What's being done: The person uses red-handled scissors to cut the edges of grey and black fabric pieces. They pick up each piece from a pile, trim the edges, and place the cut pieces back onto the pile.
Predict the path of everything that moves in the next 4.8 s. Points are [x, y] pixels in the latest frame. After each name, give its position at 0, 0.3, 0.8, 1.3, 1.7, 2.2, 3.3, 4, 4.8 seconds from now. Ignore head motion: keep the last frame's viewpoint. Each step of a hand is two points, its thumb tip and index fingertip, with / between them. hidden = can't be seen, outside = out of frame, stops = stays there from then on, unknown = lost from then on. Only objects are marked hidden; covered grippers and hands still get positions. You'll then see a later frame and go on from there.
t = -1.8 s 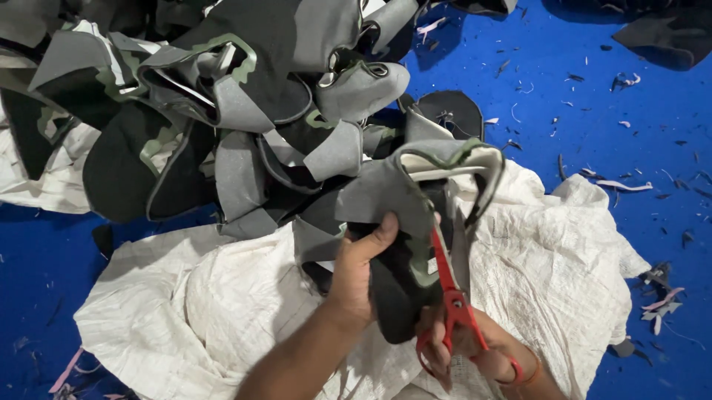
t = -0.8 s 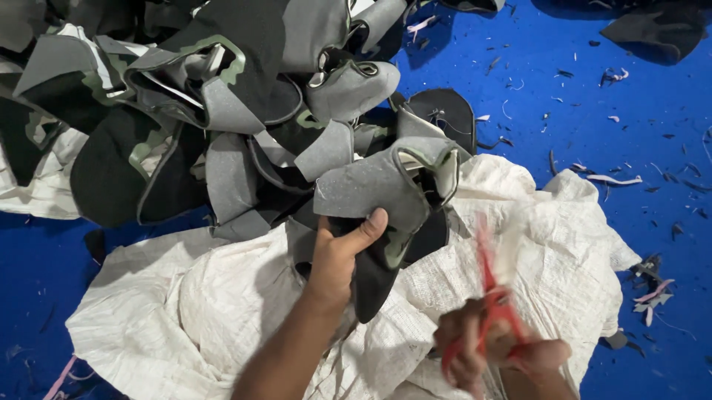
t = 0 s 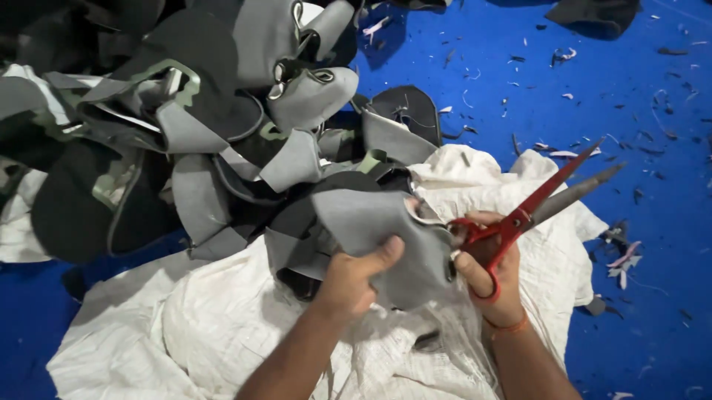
red-handled scissors: [516, 222] [455, 297] [449, 305] [437, 309] [471, 302] [427, 298] [562, 204] outside [466, 143]
grey and black fabric shoe upper: [389, 244] [349, 232] [355, 244] [346, 243] [330, 239] [329, 237] [441, 224] hidden hidden
grey and black fabric shoe upper: [298, 239] [298, 239] [298, 239] [298, 239] [298, 239] [298, 239] [298, 239] [298, 239] [373, 241]
left hand: [400, 242]/[405, 215] [339, 221]/[341, 186] [341, 239]/[364, 196] [336, 248]/[353, 199] [322, 239]/[335, 194] [334, 240]/[341, 199] [367, 257]/[373, 228] [357, 210]/[348, 180] [373, 219]/[354, 199]
right hand: [459, 259]/[472, 218] [492, 357]/[421, 323] [530, 324]/[457, 366] [477, 337]/[444, 344] [529, 350]/[457, 356] [473, 345]/[431, 347] [505, 256]/[505, 184] outside [441, 163]/[447, 145]

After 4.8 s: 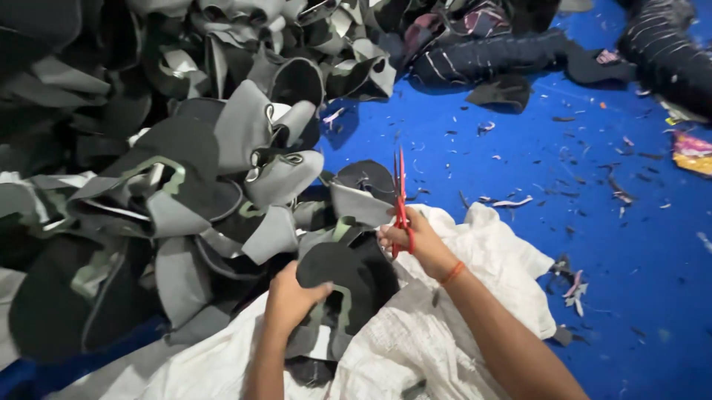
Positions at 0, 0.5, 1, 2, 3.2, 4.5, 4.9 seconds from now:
red-handled scissors: [400, 211] [406, 210] [423, 198] [414, 227] [419, 231] [410, 359] [401, 353]
grey and black fabric shoe upper: [332, 294] [298, 261] [297, 259] [308, 260] [316, 262] [357, 289] [354, 292]
left hand: [331, 287]/[311, 270] [271, 263]/[267, 254] [316, 284]/[316, 259] [307, 300]/[308, 297] [257, 288]/[267, 287] [365, 307]/[363, 309] [364, 308]/[362, 311]
right hand: [383, 229]/[386, 214] [408, 232]/[382, 220] [416, 247]/[399, 209] [386, 275]/[388, 237] [388, 282]/[390, 244] [432, 363]/[404, 396] [439, 351]/[407, 395]

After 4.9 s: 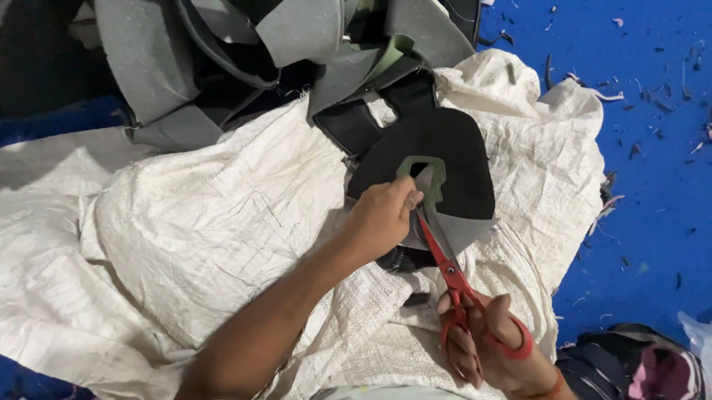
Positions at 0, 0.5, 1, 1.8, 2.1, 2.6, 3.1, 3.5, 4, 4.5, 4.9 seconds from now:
red-handled scissors: [451, 271] [447, 269] [459, 265] [488, 311] [436, 265] [438, 252] stops
grey and black fabric shoe upper: [425, 183] [432, 185] [438, 184] [386, 217] [369, 230] [369, 222] stops
left hand: [414, 197]/[410, 200] [415, 199]/[417, 200] [348, 153]/[358, 130] [410, 238]/[410, 237] [379, 216]/[385, 217] [418, 240]/[410, 203] [381, 214]/[386, 209] [409, 226]/[407, 202] [401, 205]/[396, 200] [409, 222]/[402, 215] [401, 197]/[396, 193]
right hand: [510, 297]/[439, 312] [497, 302]/[438, 307] [480, 301]/[447, 299] [501, 375]/[463, 322] [454, 286]/[418, 287] [446, 288]/[420, 280] [441, 287]/[420, 278] stops

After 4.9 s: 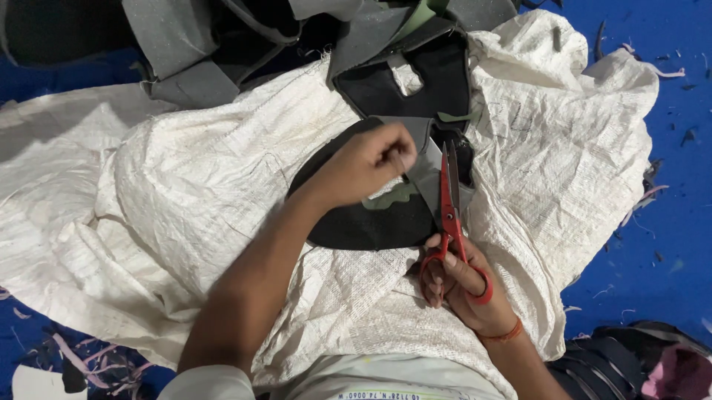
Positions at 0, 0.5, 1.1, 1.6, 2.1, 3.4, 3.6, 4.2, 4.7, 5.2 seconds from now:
red-handled scissors: [451, 217] [446, 217] [437, 242] [443, 251] [445, 245] [574, 207] [689, 126] [622, 135] [666, 142] [469, 284]
grey and black fabric shoe upper: [378, 184] [373, 184] [378, 185] [382, 188] [386, 189] [451, 199] [463, 103] [448, 132] [475, 133] [391, 105]
left hand: [414, 162]/[409, 158] [402, 192]/[388, 187] [390, 171]/[383, 172] [401, 174]/[389, 177] [401, 178]/[389, 180] [452, 196]/[476, 182] [400, 163]/[405, 154] [440, 170]/[429, 119] [514, 179]/[475, 73] [407, 133]/[366, 35]
right hand: [447, 255]/[429, 246] [444, 256]/[427, 245] [483, 267]/[428, 277] [494, 269]/[432, 287] [482, 274]/[436, 277] [520, 237]/[550, 185] [580, 193]/[630, 116] [531, 152]/[575, 111] [528, 171]/[586, 132] [571, 344]/[415, 309]

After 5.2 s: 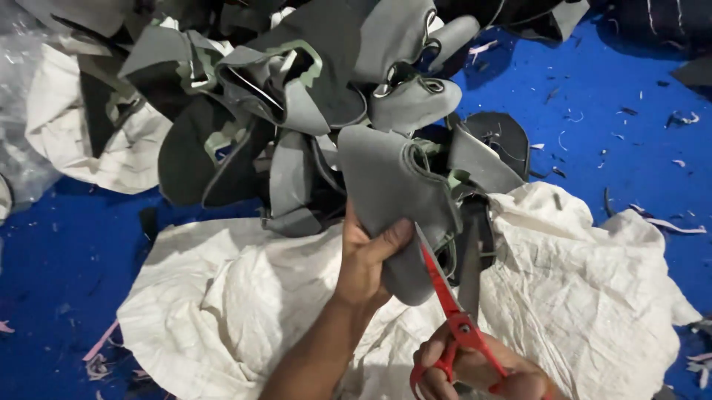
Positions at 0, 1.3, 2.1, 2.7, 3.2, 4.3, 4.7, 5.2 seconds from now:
red-handled scissors: [463, 328] [476, 305] [506, 284] [636, 233] [634, 230] [660, 257] [649, 263] [646, 240]
grey and black fabric shoe upper: [398, 211] [399, 216] [429, 246] [490, 238] [495, 237] [527, 222] [514, 214] [517, 242]
left hand: [406, 224]/[385, 180] [409, 251]/[395, 184] [358, 269]/[414, 263] [408, 259]/[426, 233] [408, 257]/[429, 223] [473, 270]/[459, 235] [473, 275]/[471, 251] [454, 265]/[455, 237]
right hand: [541, 371]/[429, 353] [513, 353]/[469, 369] [486, 278]/[463, 245] [559, 269]/[582, 217] [559, 269]/[582, 215] [567, 260]/[599, 223] [547, 277]/[590, 234] [565, 280]/[586, 226]

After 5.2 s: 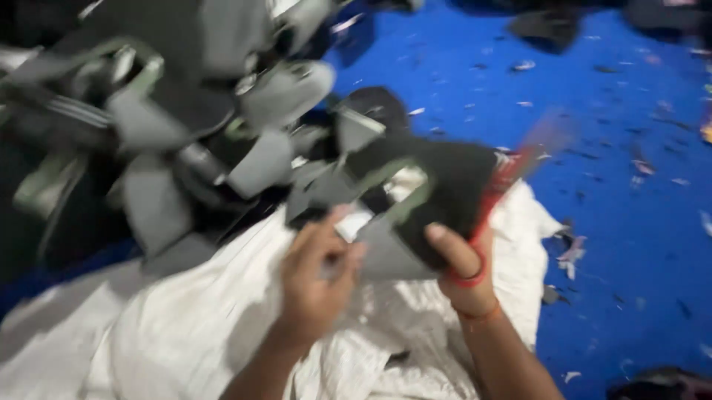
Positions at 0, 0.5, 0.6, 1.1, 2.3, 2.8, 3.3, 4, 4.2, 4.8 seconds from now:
red-handled scissors: [503, 178] [469, 163] [464, 161] [443, 151] [455, 150] [369, 288] [353, 267] [359, 265] [359, 265] [409, 243]
grey and black fabric shoe upper: [250, 158] [250, 158] [250, 158] [257, 168] [355, 192] [325, 238] [332, 235] [339, 239] [339, 239] [332, 237]
left hand: [354, 244]/[347, 216] [298, 186]/[295, 177] [305, 191]/[300, 175] [275, 204]/[253, 177] [357, 157]/[354, 134] [322, 205]/[326, 202] [316, 206]/[320, 209] [333, 205]/[331, 189] [337, 205]/[342, 196] [345, 219]/[340, 209]
right hand: [451, 230]/[458, 176] outside outside [419, 173]/[422, 156] [422, 183]/[430, 155] [397, 305]/[358, 299] [365, 284]/[346, 292] [372, 276]/[351, 291] [372, 277]/[351, 291] [395, 268]/[391, 257]

